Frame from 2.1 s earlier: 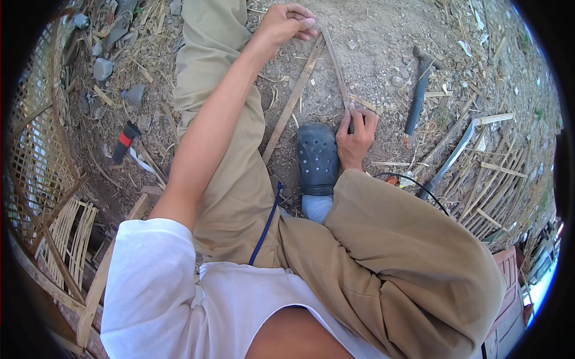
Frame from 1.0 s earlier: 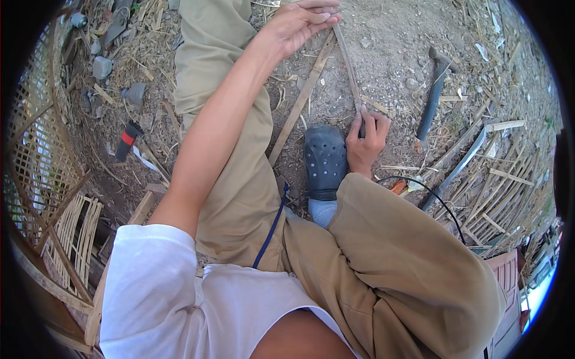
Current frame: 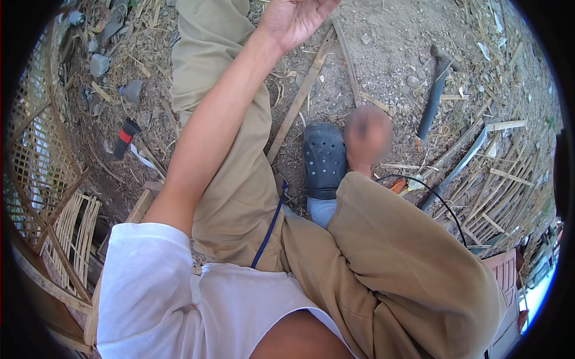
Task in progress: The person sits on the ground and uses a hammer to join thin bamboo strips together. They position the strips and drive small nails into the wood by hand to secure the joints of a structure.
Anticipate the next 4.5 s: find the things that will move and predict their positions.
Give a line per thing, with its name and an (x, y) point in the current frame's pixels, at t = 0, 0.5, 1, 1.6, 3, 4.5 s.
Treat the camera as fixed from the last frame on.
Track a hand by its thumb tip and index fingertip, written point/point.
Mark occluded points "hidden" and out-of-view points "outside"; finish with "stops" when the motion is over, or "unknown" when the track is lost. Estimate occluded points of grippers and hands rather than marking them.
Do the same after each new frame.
left hand: outside (340, 17)/(338, 16) (331, 25)/(333, 20) (330, 25)/(335, 21) (347, 21)/(356, 22) (366, 47)/(371, 49)

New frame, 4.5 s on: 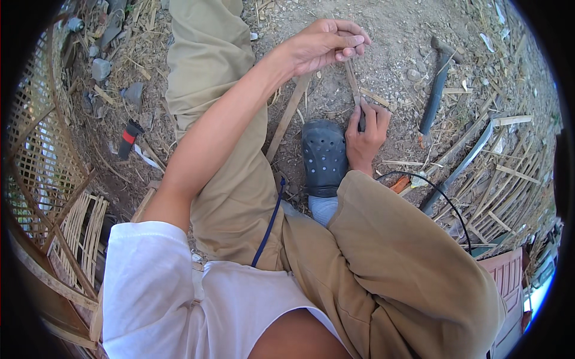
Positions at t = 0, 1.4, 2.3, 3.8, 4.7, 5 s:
left hand: (362, 40)/(368, 43) (327, 7)/outside (337, 13)/(330, 11) (333, 19)/(333, 14) (333, 18)/(327, 14) (332, 20)/(325, 16)

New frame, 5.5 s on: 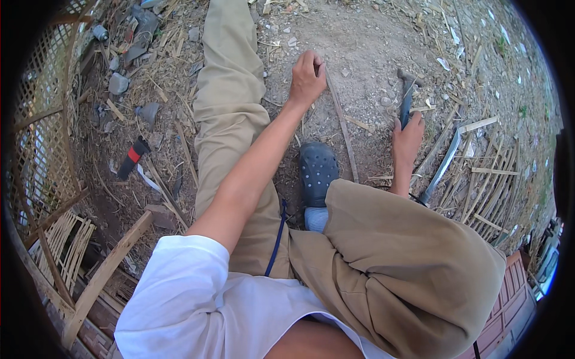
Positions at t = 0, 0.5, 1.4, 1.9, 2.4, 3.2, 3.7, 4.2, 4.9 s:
hammer with dark blue-grey handle: (406, 104) (398, 112) (345, 91) (341, 87) stops
right hand: (398, 121)/(415, 113) (384, 123)/(387, 128) (344, 105)/(344, 117) (341, 101)/(341, 114) (341, 102)/(339, 117) stops

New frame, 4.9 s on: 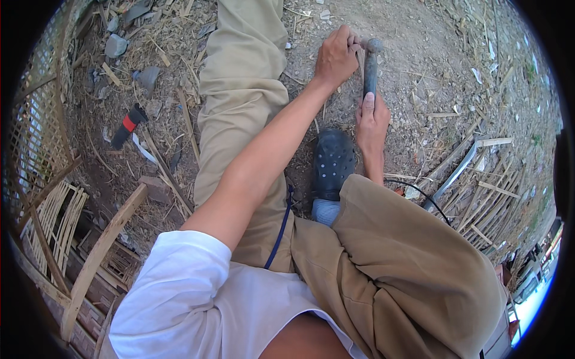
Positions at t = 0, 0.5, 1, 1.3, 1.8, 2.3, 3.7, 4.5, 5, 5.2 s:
hammer with dark blue-grey handle: (370, 75) (366, 75) (369, 76) (388, 110) (399, 150) (399, 149) (402, 150) (375, 82) (365, 75) (375, 76)
left hand: (353, 44)/(350, 41) (351, 44)/(350, 39) (355, 45)/(349, 40) (359, 45)/(349, 41) (362, 46)/(356, 40) (363, 48)/(356, 38) (367, 50)/(360, 41) (354, 48)/(349, 42) stops
right hand: (369, 90)/(361, 105) (365, 91)/(361, 102) (368, 93)/(362, 107) (377, 123)/(373, 136) (379, 155)/(381, 165) (377, 153)/(380, 163) (384, 154)/(382, 163) (360, 100)/(362, 111) (357, 91)/(356, 102) (366, 90)/(359, 103)

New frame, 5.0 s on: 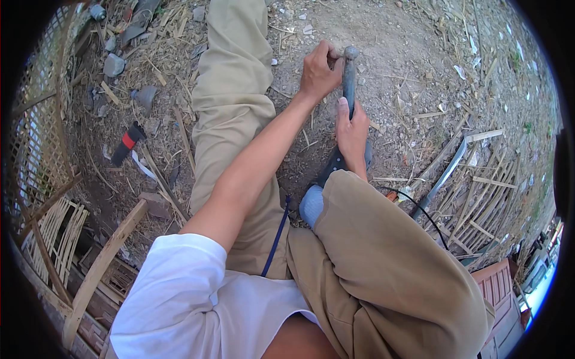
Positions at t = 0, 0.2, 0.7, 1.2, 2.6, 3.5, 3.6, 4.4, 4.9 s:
hammer with dark blue-grey handle: (349, 83) (358, 84) (358, 84) (346, 88) (358, 87) (358, 81) (362, 82) (357, 81) (364, 83)
right hand: (342, 100)/(342, 110) (351, 99)/(345, 112) (349, 100)/(345, 112) (341, 105)/(340, 115) (353, 101)/(343, 115) (352, 97)/(354, 109) (354, 98)/(357, 109) stops

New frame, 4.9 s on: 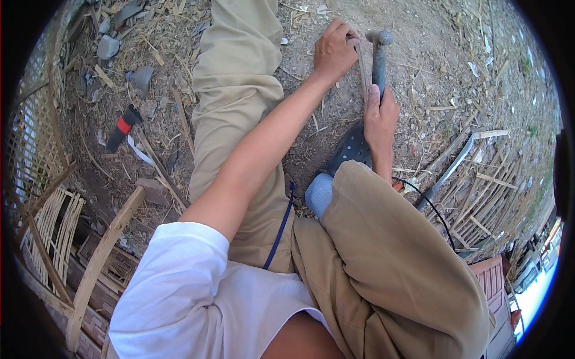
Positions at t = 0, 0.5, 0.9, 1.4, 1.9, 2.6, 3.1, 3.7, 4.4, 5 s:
left hand: (355, 40)/(353, 38) (349, 41)/(350, 36) (351, 46)/(348, 37) (354, 48)/(344, 40) (354, 50)/(343, 41) (356, 53)/(345, 40) (356, 53)/(345, 40) (350, 53)/(342, 41) (349, 52)/(343, 40) (345, 52)/(340, 40)
right hand: (372, 84)/(372, 96) (373, 80)/(374, 92) (377, 82)/(373, 93) (381, 84)/(373, 94) (378, 80)/(375, 91) (381, 83)/(374, 99) (375, 80)/(379, 94) (382, 78)/(382, 93) (378, 75)/(382, 91) (377, 77)/(378, 92)

